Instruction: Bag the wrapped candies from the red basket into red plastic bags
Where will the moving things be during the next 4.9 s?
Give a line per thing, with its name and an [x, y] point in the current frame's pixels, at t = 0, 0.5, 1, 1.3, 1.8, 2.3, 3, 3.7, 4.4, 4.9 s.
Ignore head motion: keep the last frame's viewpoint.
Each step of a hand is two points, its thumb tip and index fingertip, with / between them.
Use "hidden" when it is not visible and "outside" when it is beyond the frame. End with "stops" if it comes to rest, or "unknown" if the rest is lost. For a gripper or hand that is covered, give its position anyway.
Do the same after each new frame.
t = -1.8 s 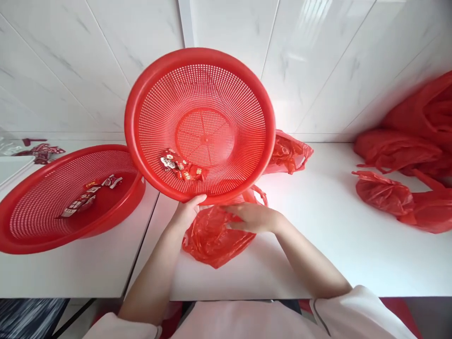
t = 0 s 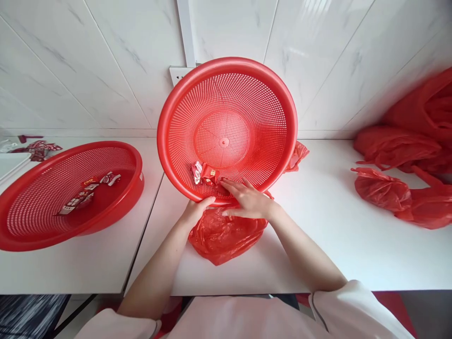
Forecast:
square red packet with white circles: [227, 186] [238, 185] [237, 184] [238, 184] [238, 185] [241, 179] [243, 179] [227, 231] stops
left hand: [215, 196]/[215, 182] [212, 194]/[207, 178] [214, 194]/[207, 177] [213, 194]/[209, 179] [214, 195]/[210, 179] [214, 195]/[210, 179] [214, 195]/[210, 180] [213, 195]/[210, 182] stops
right hand: [226, 212]/[220, 183] [239, 180]/[234, 181] [238, 180]/[238, 174] [237, 183]/[237, 174] [239, 178]/[240, 175] [244, 171]/[243, 170] [245, 169]/[242, 170] [232, 190]/[233, 195] [229, 199]/[219, 188] [233, 195]/[229, 205]

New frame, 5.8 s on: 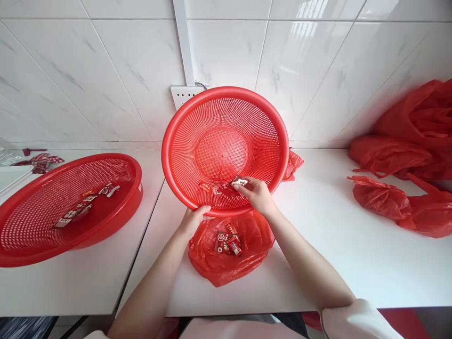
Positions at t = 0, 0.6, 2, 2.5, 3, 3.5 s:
red perforated plastic basket: [225, 152] [218, 148] [218, 148] [231, 155] [214, 147] [219, 152]
red and white candy packet: [239, 183] [238, 203] [245, 258] stops
plain red candy packet: [227, 189] [227, 189] [228, 216] [233, 249] stops
small pale pink candy packet: [218, 189] [218, 189] [218, 189] [219, 199] [240, 227] [251, 232]
small orange-red candy: [205, 186] [205, 186] [205, 186] [205, 186] [205, 186] [222, 205]
right hand: [236, 186]/[233, 181] [238, 198]/[233, 199] [234, 220]/[231, 215] [222, 213]/[217, 198] [230, 205]/[234, 211] [225, 207]/[217, 202]

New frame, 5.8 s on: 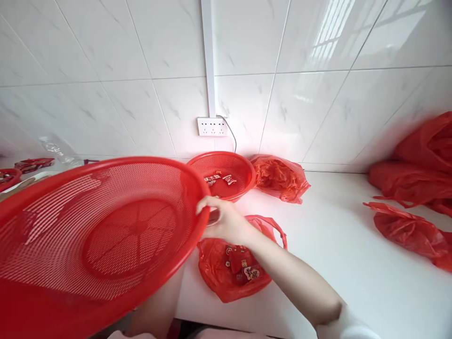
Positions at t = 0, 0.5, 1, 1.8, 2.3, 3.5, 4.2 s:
red perforated plastic basket: [106, 240] [114, 216] [118, 197] stops
red plastic bag: [237, 264] [237, 264] [237, 264] [235, 222] [228, 222] [238, 216] [246, 212]
right hand: [195, 237]/[198, 218] [151, 230]/[156, 215] [198, 224]/[191, 209] [285, 173]/[291, 160] [248, 196]/[237, 189] [243, 196]/[235, 194] [313, 166]/[292, 172]

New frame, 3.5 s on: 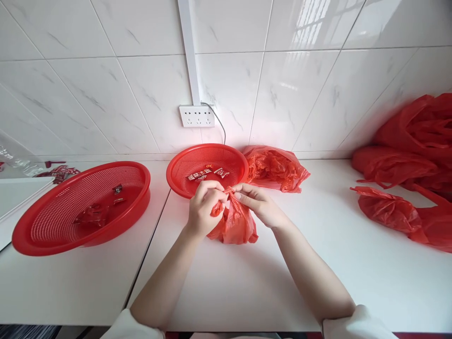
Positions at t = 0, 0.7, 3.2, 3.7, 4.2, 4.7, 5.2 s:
red plastic bag: [233, 220] [242, 216] [382, 218] stops
red plastic bag: hidden hidden [316, 172] [365, 204] [266, 232] [258, 214] [253, 235]
left hand: [221, 197]/[224, 203] [202, 195]/[203, 199] unknown
right hand: [236, 195]/[228, 194] [312, 156]/[288, 164] [340, 166]/[341, 171] outside/[451, 210] [318, 172]/[314, 177] [299, 180]/[296, 182] [251, 245]/[251, 251]

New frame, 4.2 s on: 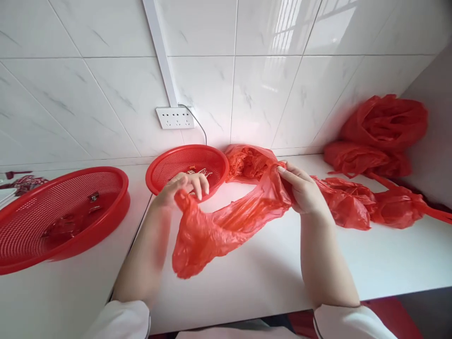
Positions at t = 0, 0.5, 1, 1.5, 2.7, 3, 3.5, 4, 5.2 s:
red perforated plastic basket: [187, 171] [187, 171] [187, 171] [187, 171] [187, 171] [187, 171] [189, 176] [196, 162] [188, 161]
red plastic bag: [226, 226] [228, 213] [227, 233] [207, 247] [207, 243] stops
long red and white snack packet: [182, 176] [182, 176] [182, 176] [182, 176] [182, 176] [182, 176] [182, 176] [182, 176] [211, 218]
left hand: [191, 182]/[202, 203] [203, 234]/[204, 234] [193, 254]/[207, 259] [202, 244]/[199, 248] [194, 251]/[206, 226] [194, 250]/[202, 226] [186, 199]/[191, 198] [194, 213]/[201, 209] [189, 210]/[194, 206]
right hand: [278, 168]/[276, 174] [263, 177]/[261, 179] [227, 242]/[227, 247] [225, 239]/[222, 243] unknown

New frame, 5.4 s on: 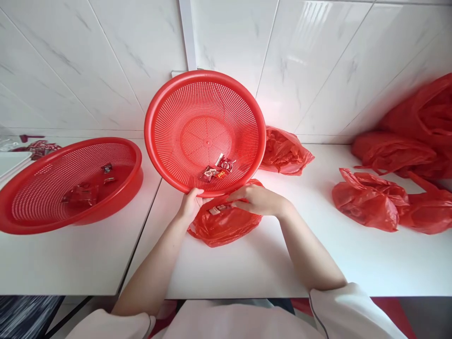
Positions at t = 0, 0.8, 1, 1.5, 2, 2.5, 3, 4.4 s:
red perforated plastic basket: [206, 135] [225, 137] [218, 133] [207, 133] [215, 136] [210, 135] [216, 138] [234, 139]
small dark red patterned packet: [210, 172] [219, 190] [225, 189] [245, 213] stops
small orange-red candy: [220, 173] [220, 173] [220, 173] [220, 173] [226, 183] [230, 185] hidden hidden
red candy packet with white edges: [225, 163] [225, 163] [225, 163] [225, 163] [225, 163] [225, 163] [225, 163] [237, 168]
left hand: [205, 190]/[211, 185] [213, 197]/[219, 192] [210, 194]/[218, 186] [207, 191]/[214, 185] [210, 193]/[218, 187] [207, 191]/[215, 187] [212, 194]/[218, 187] [214, 198]/[219, 195]
right hand: [237, 201]/[225, 206] [220, 199]/[217, 193] [227, 191]/[225, 191] [240, 187]/[234, 190] [229, 195]/[221, 185] [236, 189]/[229, 183] [231, 184]/[226, 181] [233, 182]/[235, 166]

